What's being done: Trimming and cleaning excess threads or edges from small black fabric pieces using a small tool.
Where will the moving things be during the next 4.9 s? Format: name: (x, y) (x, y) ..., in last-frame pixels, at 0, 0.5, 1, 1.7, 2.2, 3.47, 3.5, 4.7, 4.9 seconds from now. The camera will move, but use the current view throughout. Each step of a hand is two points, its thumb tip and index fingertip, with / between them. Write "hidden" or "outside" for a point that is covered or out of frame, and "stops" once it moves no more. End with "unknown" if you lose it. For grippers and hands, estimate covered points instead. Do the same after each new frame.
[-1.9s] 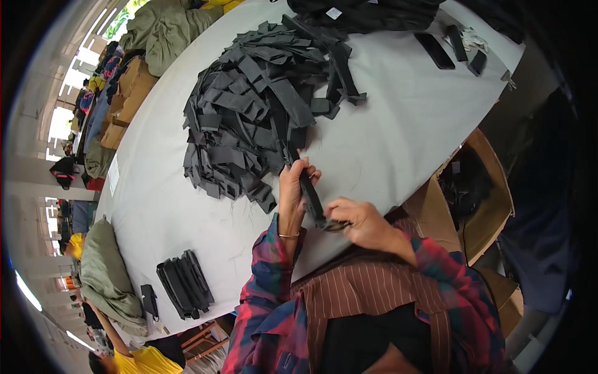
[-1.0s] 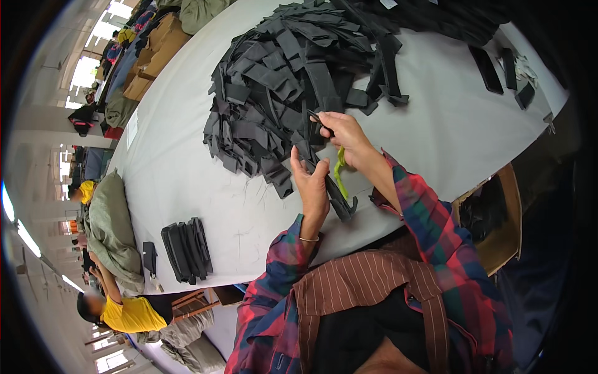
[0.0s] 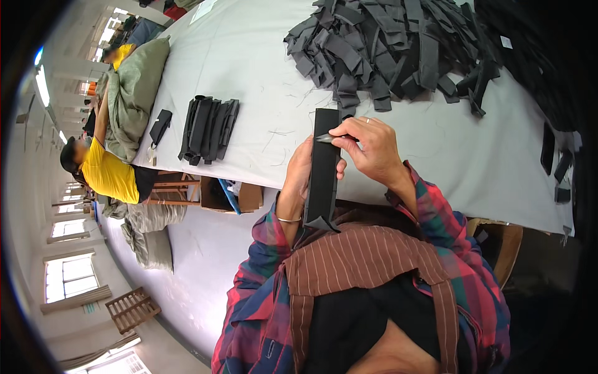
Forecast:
black fabric strap: (323, 168) (313, 165) (305, 164) (304, 175) (299, 168) (333, 164) (334, 162) (295, 135) (295, 135)
thread snips with green ribbon: (336, 138) (337, 144) (330, 154) (327, 150) (325, 173) (357, 107) (356, 104) (304, 173) (306, 171)
left hand: (311, 131)/(336, 142) (300, 129)/(324, 135) (290, 131)/(310, 136) (290, 141)/(308, 139) (278, 139)/(299, 140) (317, 198)/(336, 185) (318, 204)/(335, 188) (295, 154)/(300, 143) (295, 152)/(302, 145)
right hand: (338, 138)/(339, 131) (333, 148)/(336, 140) (330, 154)/(329, 145) (326, 154)/(320, 144) (319, 179)/(320, 170) (338, 116)/(342, 118) (342, 108)/(346, 110) (310, 175)/(305, 167) (306, 173)/(304, 168)

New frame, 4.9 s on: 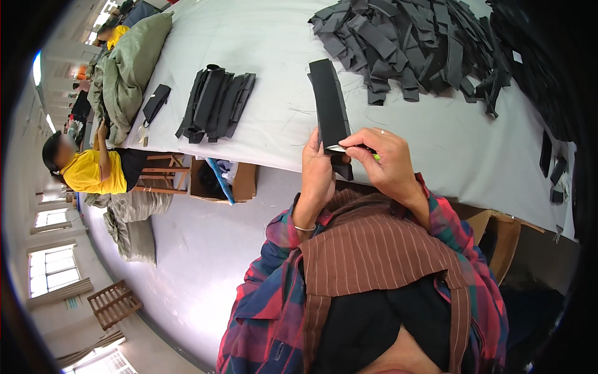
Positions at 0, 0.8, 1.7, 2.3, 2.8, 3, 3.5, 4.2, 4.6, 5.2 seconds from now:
black fabric strap: (331, 112) (299, 110) (310, 117) (311, 119) (318, 117) (332, 118) (344, 137) (349, 142) (335, 144) (335, 148)
thread snips with green ribbon: (349, 150) (360, 133) (360, 127) (346, 133) (350, 136) (350, 146) (386, 95) (381, 99) (363, 144) (366, 149)
left hand: (329, 131)/(336, 124) (321, 130)/(309, 128) (312, 137)/(317, 135) (308, 143)/(320, 141) (321, 141)/(327, 133) (334, 149)/(338, 134) (334, 160)/(331, 154) (341, 161)/(344, 151) (327, 154)/(331, 143) (328, 157)/(333, 146)
right hand: (348, 152)/(347, 146) (354, 138)/(353, 125) (356, 133)/(356, 120) (342, 140)/(340, 128) (341, 145)/(339, 123) (345, 154)/(337, 136) (365, 105)/(375, 114) (364, 107)/(363, 107) (365, 152)/(361, 140) (364, 156)/(364, 145)

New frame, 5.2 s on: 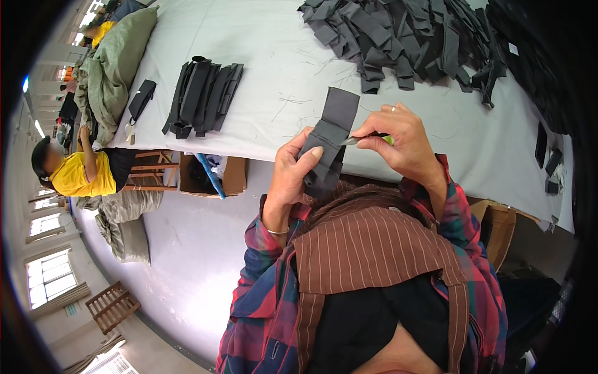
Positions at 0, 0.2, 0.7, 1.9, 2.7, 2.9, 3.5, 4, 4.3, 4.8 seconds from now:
black fabric strap: (330, 138) (330, 136) (332, 137) (334, 151) (328, 126) (329, 125) (326, 111) (332, 114) (324, 112) (331, 114)
thread snips with green ribbon: (363, 139) (358, 133) (355, 135) (353, 130) (357, 123) (366, 115) (349, 134) stops
left hand: (322, 147)/(327, 136) (323, 146)/(328, 133) (323, 150)/(330, 137) (337, 161)/(336, 146) (335, 142)/(327, 128) (336, 140)/(326, 130) (329, 141)/(319, 140) (326, 142)/(320, 141) (324, 141)/(316, 140) (327, 145)/(320, 143)
right hand: (360, 146)/(361, 134) (359, 140)/(359, 128) (355, 144)/(352, 132) (346, 139)/(348, 127) (351, 127)/(354, 120) (355, 119)/(359, 109) (349, 139)/(349, 129) stops

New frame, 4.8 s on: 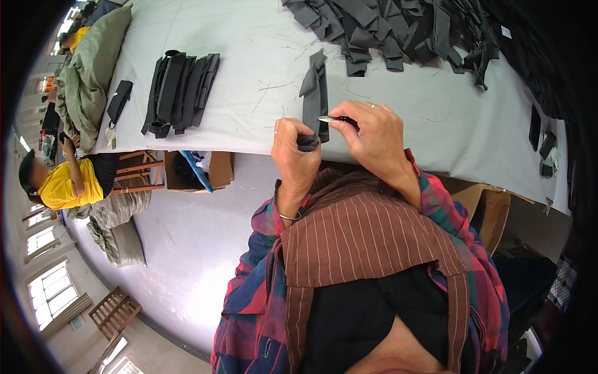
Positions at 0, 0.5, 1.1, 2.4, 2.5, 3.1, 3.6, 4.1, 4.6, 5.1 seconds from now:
black fabric strap: (315, 101) (321, 111) (322, 105) (316, 110) (315, 109) (304, 108) (299, 110) (297, 110) (302, 111) (309, 113)
thread snips with green ribbon: (338, 120) (338, 124) (318, 123) (328, 138) (326, 143) (344, 124) (346, 124) (342, 146) (349, 139) (343, 145)
left hand: (312, 134)/(304, 132) (306, 138)/(304, 141) (314, 145)/(312, 142) (296, 135)/(306, 121) (294, 136)/(307, 121) (318, 135)/(321, 122) (312, 126)/(315, 119) (309, 125)/(313, 119) (304, 126)/(311, 121) (309, 126)/(317, 121)
right hand: (335, 123)/(337, 114) (334, 128)/(337, 120) (316, 126)/(318, 116) (330, 143)/(321, 120) (329, 154)/(316, 131) (330, 137)/(331, 132) (338, 133)/(343, 117) (336, 153)/(341, 145) (347, 146)/(350, 135) (337, 151)/(333, 137)

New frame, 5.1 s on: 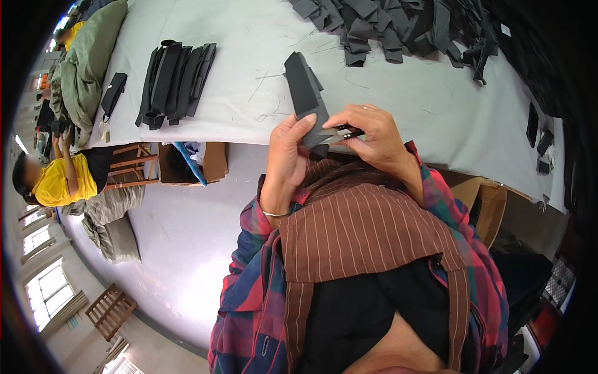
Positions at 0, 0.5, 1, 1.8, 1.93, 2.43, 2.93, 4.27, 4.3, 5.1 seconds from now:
black fabric strap: (307, 101) (308, 94) (328, 143) (316, 144) (316, 144) (318, 145) (323, 138) (318, 105) (315, 103) (302, 106)
thread snips with green ribbon: (342, 134) (339, 140) (359, 87) (342, 98) (343, 98) (348, 101) (348, 86) (350, 126) (350, 126) (361, 107)
left hand: (307, 114)/(315, 110) (300, 108)/(310, 107) (318, 110)/(334, 101) (302, 118)/(323, 109) (303, 117)/(324, 110) (303, 115)/(322, 114) (292, 111)/(334, 116) (311, 123)/(303, 102) (308, 122)/(304, 102) (300, 115)/(283, 94)
right hand: (336, 140)/(332, 126) (326, 150)/(315, 125) (336, 93)/(337, 103) (337, 108)/(336, 93) (339, 107)/(336, 93) (345, 105)/(346, 95) (332, 96)/(332, 91) (344, 127)/(343, 124) (345, 127)/(344, 124) (347, 112)/(342, 102)

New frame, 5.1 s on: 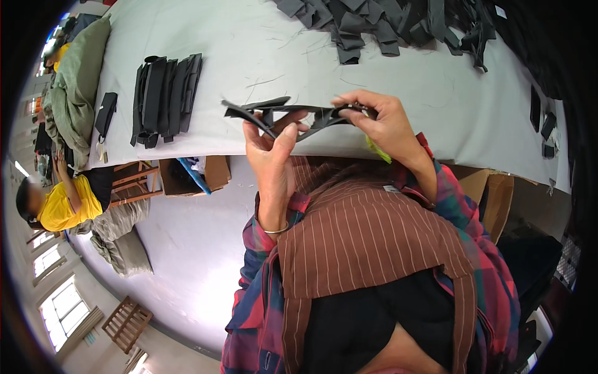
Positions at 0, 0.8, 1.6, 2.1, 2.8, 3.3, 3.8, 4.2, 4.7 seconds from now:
black fabric strap: (294, 114) (279, 112) (273, 100) (274, 97) (271, 103) (277, 107) (284, 111) (295, 128) (324, 161)
thread snips with green ribbon: (357, 108) (338, 119) (328, 106) (323, 109) (316, 106) (314, 112) (313, 116) (329, 127) (334, 134)
left hand: (293, 125)/(273, 103) (298, 128)/(252, 107) (273, 105)/(255, 90) (275, 105)/(262, 91) (265, 108)/(252, 92) (278, 116)/(263, 96) (299, 126)/(276, 107) (293, 129)/(283, 111) (319, 144)/(303, 113)
right hand: (342, 116)/(337, 105) (339, 123)/(341, 115) (336, 109)/(329, 98) (329, 112)/(325, 103) (325, 110)/(325, 107) (323, 114)/(324, 109) (332, 123)/(330, 118) (345, 125)/(341, 122) (343, 136)/(338, 130)

